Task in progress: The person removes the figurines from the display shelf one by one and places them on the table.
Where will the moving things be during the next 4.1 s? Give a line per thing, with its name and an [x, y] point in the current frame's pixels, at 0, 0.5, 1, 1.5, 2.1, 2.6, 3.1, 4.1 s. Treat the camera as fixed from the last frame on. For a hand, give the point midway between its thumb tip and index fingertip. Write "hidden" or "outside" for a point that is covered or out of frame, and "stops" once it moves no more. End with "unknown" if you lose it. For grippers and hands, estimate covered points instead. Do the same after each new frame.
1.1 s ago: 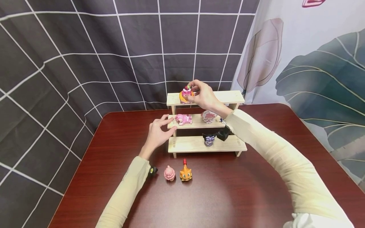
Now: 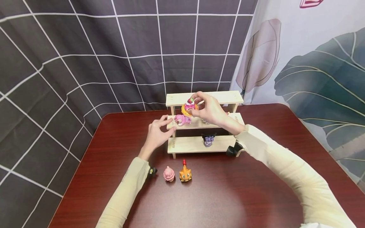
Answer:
pink bear on orange tart figurine: [190, 108] [192, 116] [195, 124] [198, 132] [201, 144] [202, 153] [202, 159] [202, 166]
right hand: [193, 107] [195, 114] [198, 123] [202, 130] [204, 143] [205, 152] [206, 159] [205, 167]

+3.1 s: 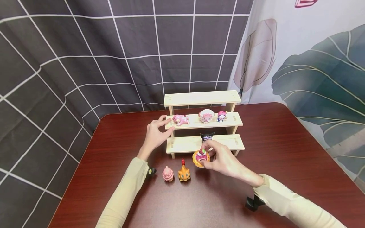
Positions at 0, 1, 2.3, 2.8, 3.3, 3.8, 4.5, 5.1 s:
pink bear on orange tart figurine: [201, 158] [200, 166] stops
right hand: [205, 158] [203, 166] [203, 169] stops

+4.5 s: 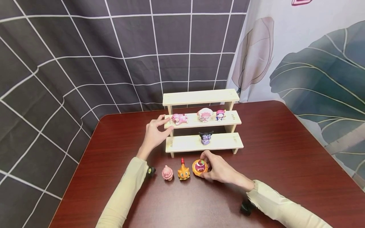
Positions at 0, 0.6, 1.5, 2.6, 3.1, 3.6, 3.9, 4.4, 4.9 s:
small pink-hooded figurine: [220, 115] [220, 115] [220, 115] [220, 115] [220, 115] [221, 116] [222, 118] [223, 125] [222, 135]
right hand: [204, 169] [205, 168] [235, 125] [225, 113] [223, 114] [223, 114] [224, 117] [225, 125] [223, 135]

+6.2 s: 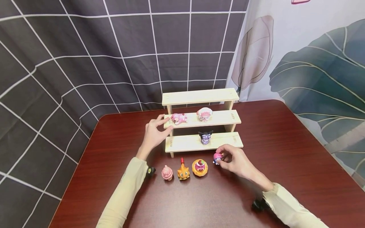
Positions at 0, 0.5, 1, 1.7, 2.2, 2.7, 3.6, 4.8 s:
small pink-hooded figurine: [217, 158] [216, 165] stops
right hand: [219, 160] [218, 166] [219, 167] [222, 163] [228, 144] [225, 124] [211, 113] [208, 113]

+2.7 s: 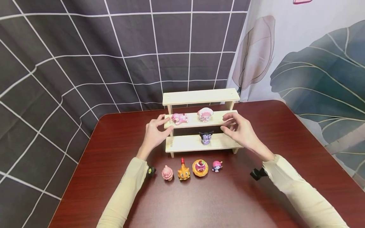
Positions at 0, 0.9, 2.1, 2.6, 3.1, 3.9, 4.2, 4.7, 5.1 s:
white and pink lamb figurine: [205, 115] [205, 115] [206, 114] [207, 115] [214, 117] [223, 125] [226, 130] [230, 137] [233, 145]
right hand: [226, 124] [211, 113] [208, 113] [211, 114] [217, 117] [226, 125] [229, 130] [233, 137] [236, 145]

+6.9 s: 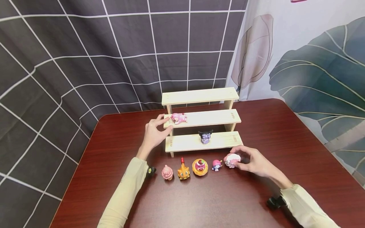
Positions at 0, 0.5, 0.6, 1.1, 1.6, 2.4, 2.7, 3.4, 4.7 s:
right hand: [234, 160] [234, 162] [234, 162] [235, 164] [236, 150] [203, 119] [195, 116] [188, 116] [183, 119]

